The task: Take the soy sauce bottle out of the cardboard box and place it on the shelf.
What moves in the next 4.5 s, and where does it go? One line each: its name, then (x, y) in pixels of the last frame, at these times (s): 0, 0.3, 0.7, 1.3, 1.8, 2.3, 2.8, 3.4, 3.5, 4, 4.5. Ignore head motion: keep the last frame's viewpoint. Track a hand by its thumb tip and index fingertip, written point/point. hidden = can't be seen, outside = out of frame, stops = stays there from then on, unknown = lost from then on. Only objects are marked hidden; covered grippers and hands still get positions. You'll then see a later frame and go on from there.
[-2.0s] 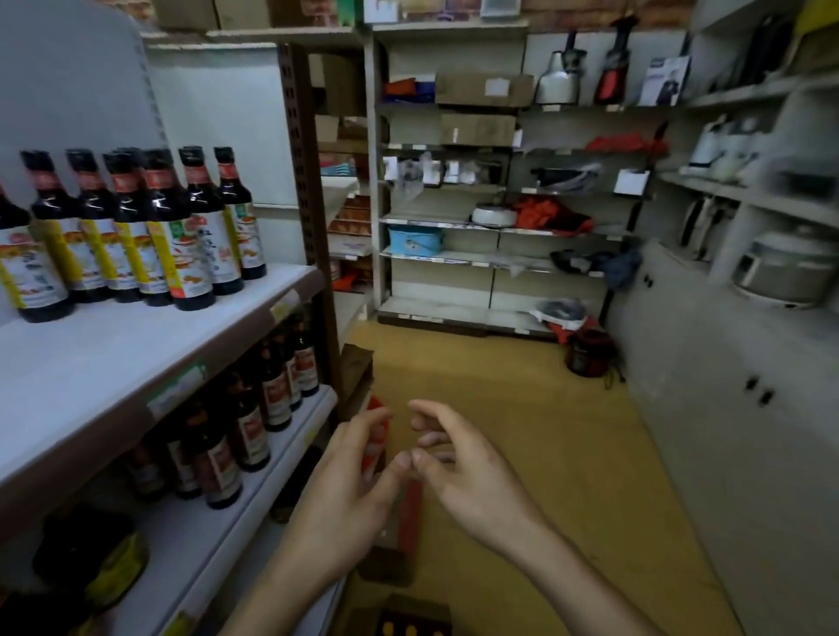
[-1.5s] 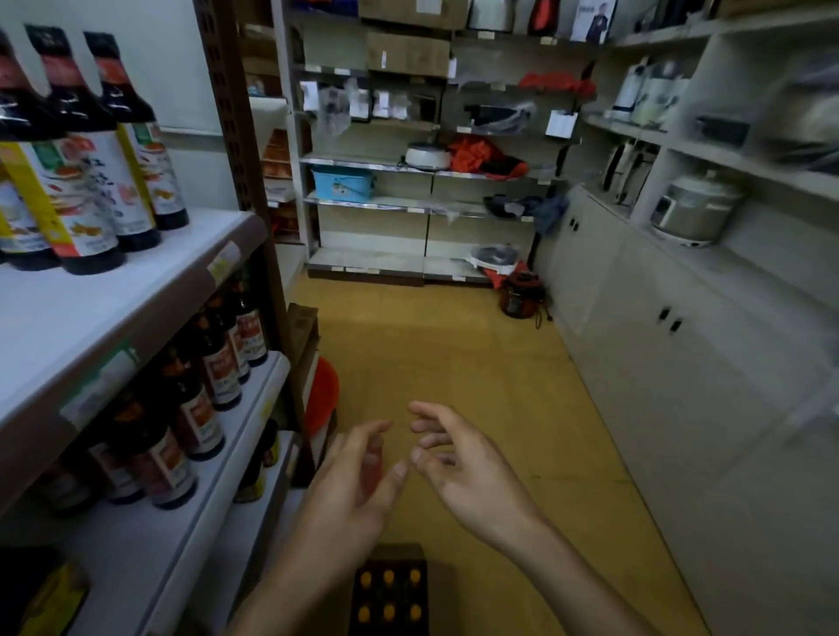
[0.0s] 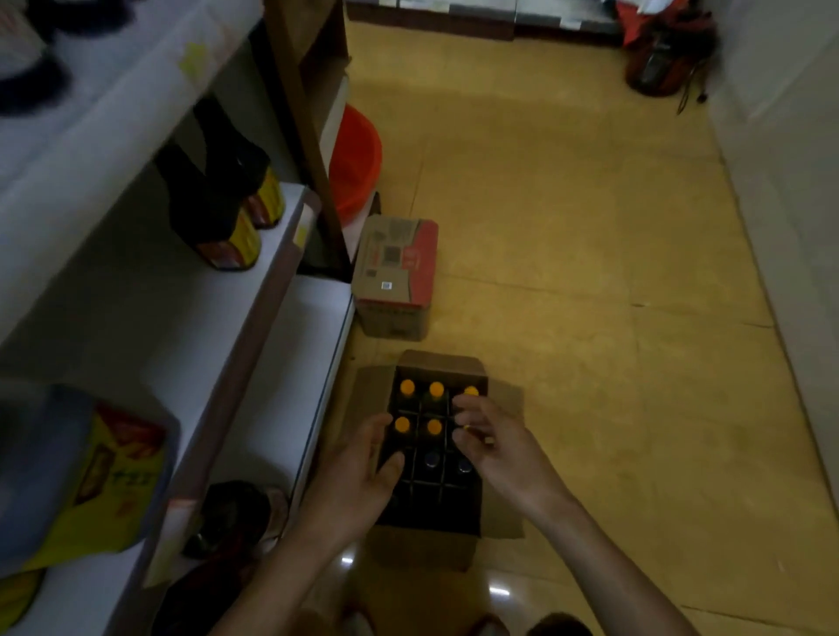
dark soy sauce bottle with black cap and white label: hidden (391, 507) (391, 507) (391, 507) (412, 495) (439, 466) (447, 430) (450, 444) (450, 439) (443, 420) (443, 410)
left hand: (399, 446)/(396, 406) (390, 444)/(394, 421) (403, 451)/(408, 438) (404, 454)/(412, 452) (405, 434)/(428, 444) (442, 486)/(443, 444) (458, 450)/(442, 420) (459, 482)/(466, 448) (462, 475)/(467, 445) (464, 452)/(440, 417) (458, 453)/(443, 416)
right hand: (457, 428)/(452, 398) (429, 465)/(418, 458) (409, 497)/(396, 483) (386, 511)/(378, 487) (416, 459)/(413, 452) (460, 419)/(451, 407) (428, 436)/(459, 388) (465, 418)/(442, 404) (461, 415)/(440, 401) (455, 412)/(444, 402) (457, 403)/(442, 395)

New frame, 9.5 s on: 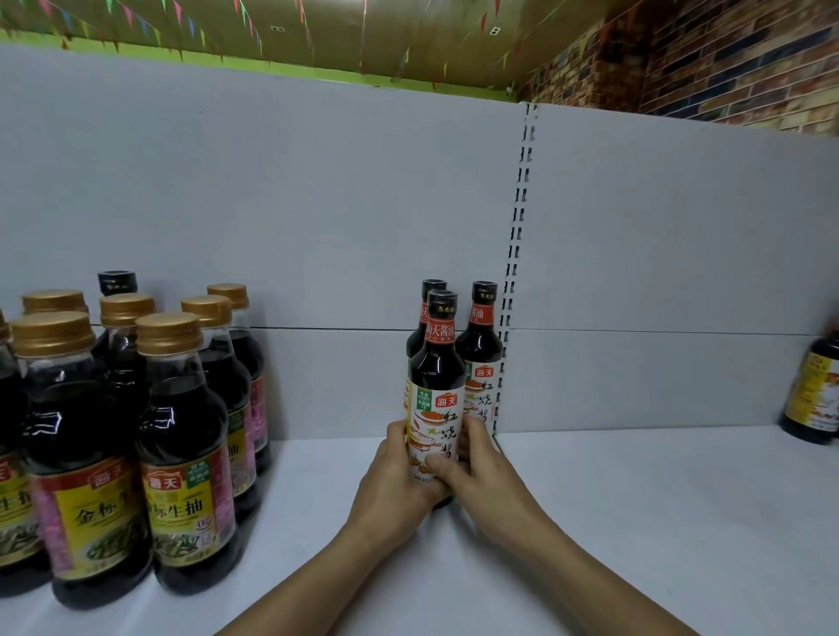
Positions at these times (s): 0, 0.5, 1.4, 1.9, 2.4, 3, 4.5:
left hand: (451, 482)/(426, 428) (455, 476)/(426, 421) (445, 476)/(393, 443) (667, 538)/(635, 512) outside unknown
right hand: (430, 454)/(441, 417) (433, 449)/(441, 410) (452, 466)/(469, 411) (650, 508)/(635, 463) outside unknown

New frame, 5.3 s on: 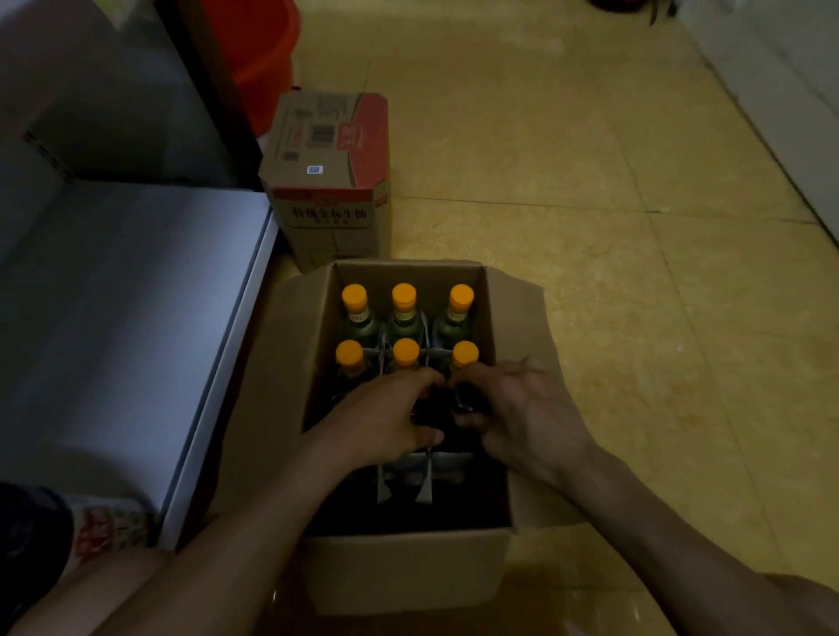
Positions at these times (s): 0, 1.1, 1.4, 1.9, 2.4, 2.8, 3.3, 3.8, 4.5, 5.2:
dark soy sauce bottle with black cap and white label: (467, 407) (449, 310) (459, 281) (457, 278) (465, 272) (445, 265) (424, 269) (438, 368) hidden hidden
left hand: (444, 430)/(451, 379) (481, 367)/(453, 309) (479, 376)/(467, 312) (492, 364)/(473, 315) (488, 363)/(457, 310) (486, 354)/(467, 309) (481, 374)/(440, 324) outside/(465, 580) unknown
right hand: (459, 415)/(448, 381) (413, 331)/(465, 237) (454, 290)/(470, 241) (464, 251)/(447, 226) (466, 260)/(463, 242) (454, 242)/(435, 237) (439, 252)/(422, 240) unknown

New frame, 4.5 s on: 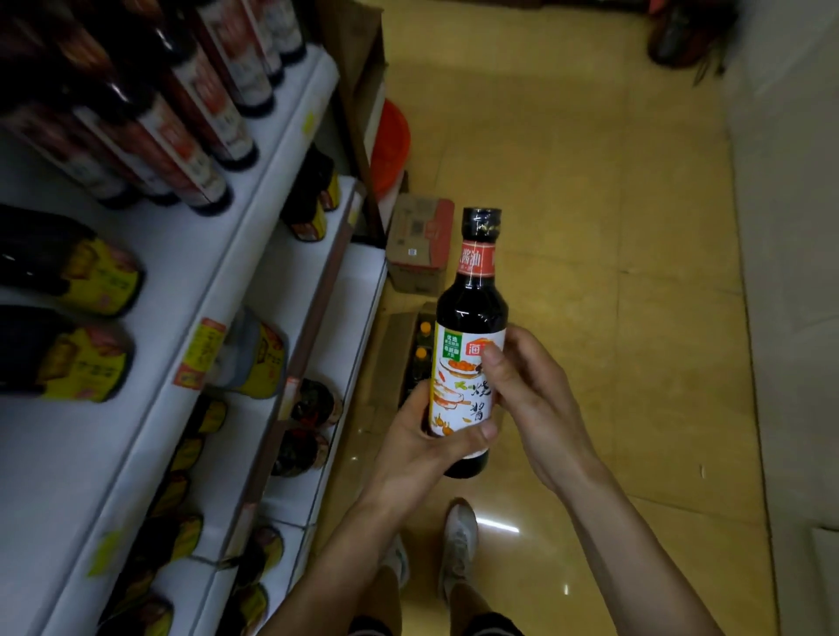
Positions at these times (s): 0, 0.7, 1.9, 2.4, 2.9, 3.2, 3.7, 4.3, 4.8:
dark soy sauce bottle with black cap and white label: (467, 351) (278, 267) hidden hidden hidden hidden hidden hidden hidden
left hand: (492, 431)/(472, 384) (424, 416)/(339, 303) unknown
right hand: (485, 347)/(475, 326) (262, 267)/(280, 162) unknown

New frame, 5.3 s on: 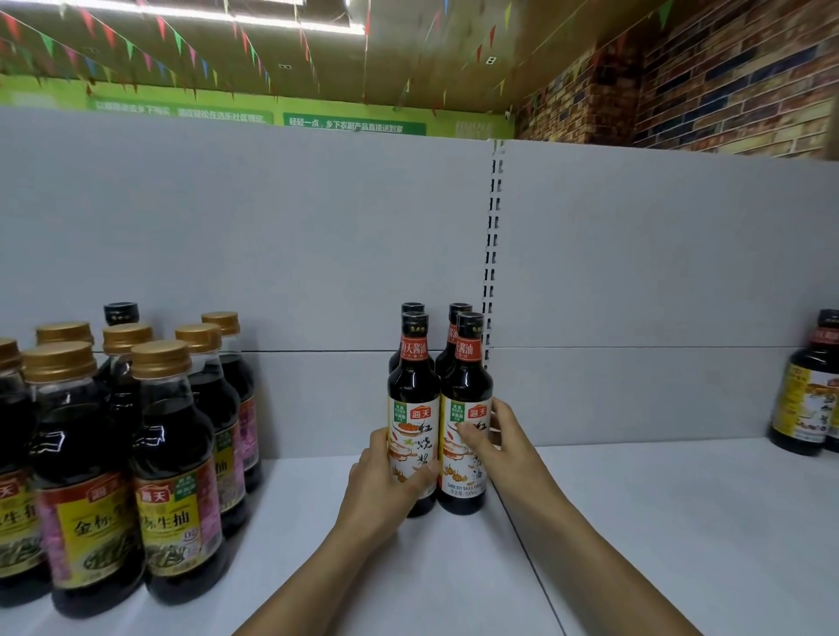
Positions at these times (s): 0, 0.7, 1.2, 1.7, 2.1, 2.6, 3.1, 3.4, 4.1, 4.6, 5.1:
left hand: (437, 457)/(406, 427) (536, 500)/(522, 470) outside unknown
right hand: (460, 426)/(467, 401) (528, 468)/(538, 427) outside unknown

